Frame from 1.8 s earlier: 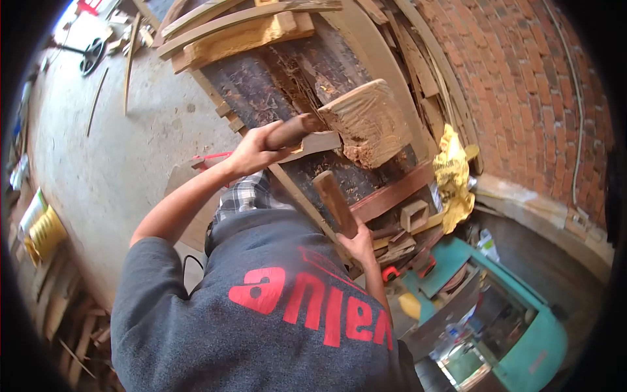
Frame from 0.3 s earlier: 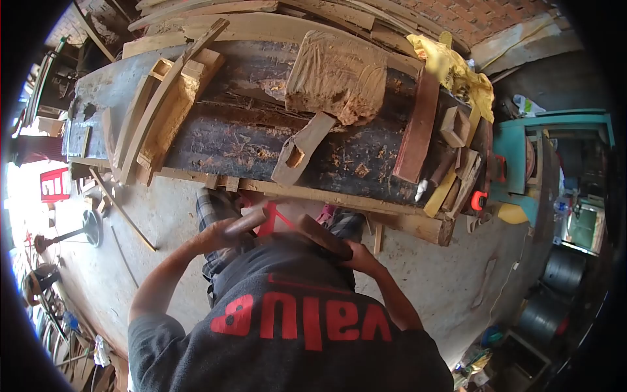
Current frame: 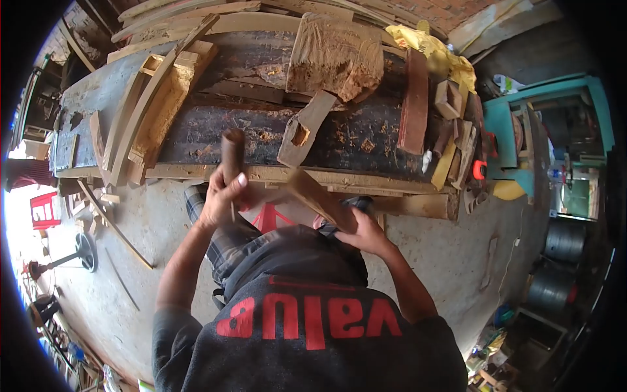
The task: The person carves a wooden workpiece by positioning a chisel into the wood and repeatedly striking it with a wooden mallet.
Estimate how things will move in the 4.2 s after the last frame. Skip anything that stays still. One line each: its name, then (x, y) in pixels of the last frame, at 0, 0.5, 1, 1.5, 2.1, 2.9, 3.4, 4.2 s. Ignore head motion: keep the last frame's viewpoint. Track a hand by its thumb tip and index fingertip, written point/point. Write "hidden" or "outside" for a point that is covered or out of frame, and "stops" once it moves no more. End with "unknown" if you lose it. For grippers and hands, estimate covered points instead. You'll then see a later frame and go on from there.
wooden-handled chisel: (232, 169) (199, 162) (337, 144) (368, 161) (372, 125) (371, 140) (356, 105) (327, 105)
wooden club mallet: (325, 204) (325, 197) (372, 200) (481, 270) (428, 205) (424, 202) (418, 189) (484, 148)
left hand: (244, 178)/(243, 178) (222, 161)/(221, 154) (355, 153)/(343, 145) (378, 161)/(362, 152) (374, 132)/(363, 124) (371, 154)/(364, 142) (370, 123)/(362, 105) (358, 113)/(341, 117)
right hand: (338, 236)/(342, 210) (339, 227)/(348, 201) (366, 239)/(376, 218) (422, 264)/(442, 234) (396, 228)/(418, 208) (407, 227)/(428, 198) (390, 212)/(411, 191) (432, 198)/(479, 147)

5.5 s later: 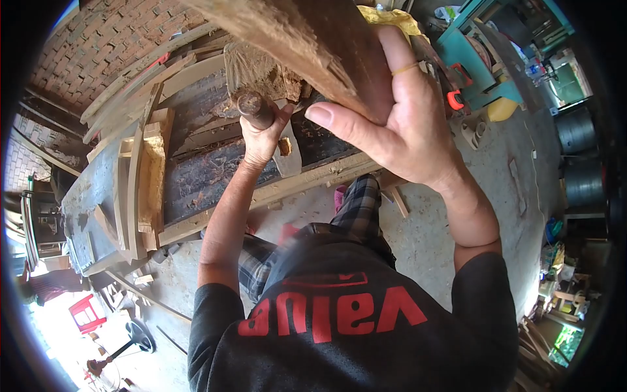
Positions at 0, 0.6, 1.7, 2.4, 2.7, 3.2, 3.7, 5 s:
wooden-handled chisel: (260, 115) (239, 106) (258, 113) (260, 108) (265, 104) (271, 102) (274, 101) (286, 97)
wooden club mallet: (313, 51) (294, 83) (338, 60) (332, 90) (330, 87) (334, 78) (328, 67) (328, 64)
left hand: (290, 107)/(277, 115) (270, 100)/(263, 109) (284, 99)/(276, 113) (288, 98)/(280, 108) (292, 95)/(285, 104) (298, 93)/(289, 104) (300, 94)/(292, 101) (313, 93)/(302, 102)
right hand: (317, 118)/(339, 53) (308, 123)/(317, 67) (324, 122)/(354, 54) (345, 143)/(366, 90) (345, 144)/(369, 83) (347, 133)/(369, 80) (344, 123)/(366, 64) (355, 102)/(357, 61)

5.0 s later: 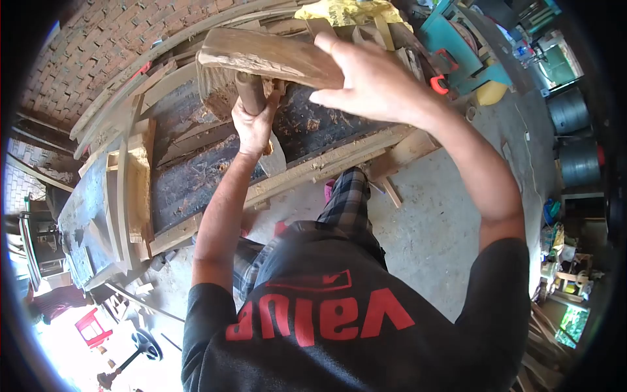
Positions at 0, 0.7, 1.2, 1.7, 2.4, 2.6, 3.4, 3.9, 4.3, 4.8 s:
wooden-handled chisel: (253, 98) (242, 113) (253, 110) (232, 122) (245, 131) (249, 137) (218, 111) (228, 133) (215, 126) (215, 126)
wooden club mallet: (284, 61) (329, 31) (281, 34) (299, 85) (247, 50) (267, 114) (310, 101) (275, 71) (265, 110) (252, 100)
left hand: (279, 92)/(270, 102) (267, 100)/(260, 111) (276, 104)/(266, 107) (259, 110)/(251, 124) (270, 117)/(261, 125) (274, 122)/(268, 127) (244, 102)/(238, 110) (258, 118)/(249, 127) (241, 112)/(240, 118) (241, 109)/(239, 118)
right hand: (314, 97)/(315, 53) (301, 60)/(315, 1) (303, 102)/(315, 46) (316, 131)/(336, 93) (279, 115)/(299, 37) (303, 137)/(305, 94) (318, 153)/(342, 97) (301, 149)/(326, 87) (297, 152)/(303, 104) (291, 134)/(295, 83)

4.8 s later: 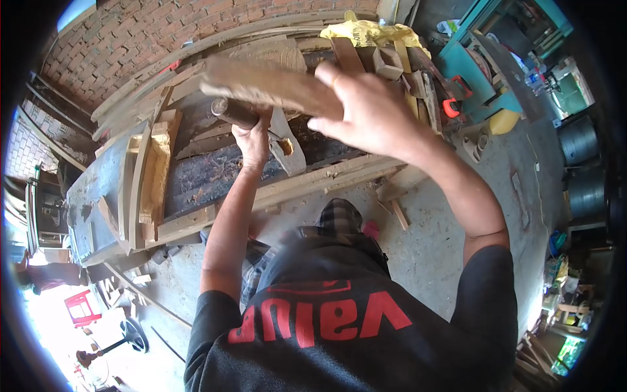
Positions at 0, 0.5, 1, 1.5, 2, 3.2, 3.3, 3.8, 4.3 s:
wooden-handled chisel: (243, 118) (247, 105) (259, 110) (263, 116) (255, 114) (274, 105) (272, 107) (256, 99) (265, 102)
wooden club mallet: (284, 90) (269, 47) (274, 74) (260, 64) (291, 67) (338, 38) (301, 79) (305, 56) (321, 50)
left hand: (269, 106)/(266, 114) (272, 100)/(264, 105) (282, 106)/(275, 106) (286, 114)/(279, 119) (281, 105)/(275, 118) (295, 103)/(286, 106) (293, 100)/(283, 102) (282, 97)/(272, 101) (289, 101)/(280, 104)
right hand: (314, 123)/(322, 81) (299, 97)/(316, 49) (307, 129)/(322, 68) (301, 123)/(311, 69) (318, 112)/(336, 62) (311, 79)/(319, 20) (325, 103)/(327, 55) (335, 92)/(341, 50) (339, 96)/(351, 59)

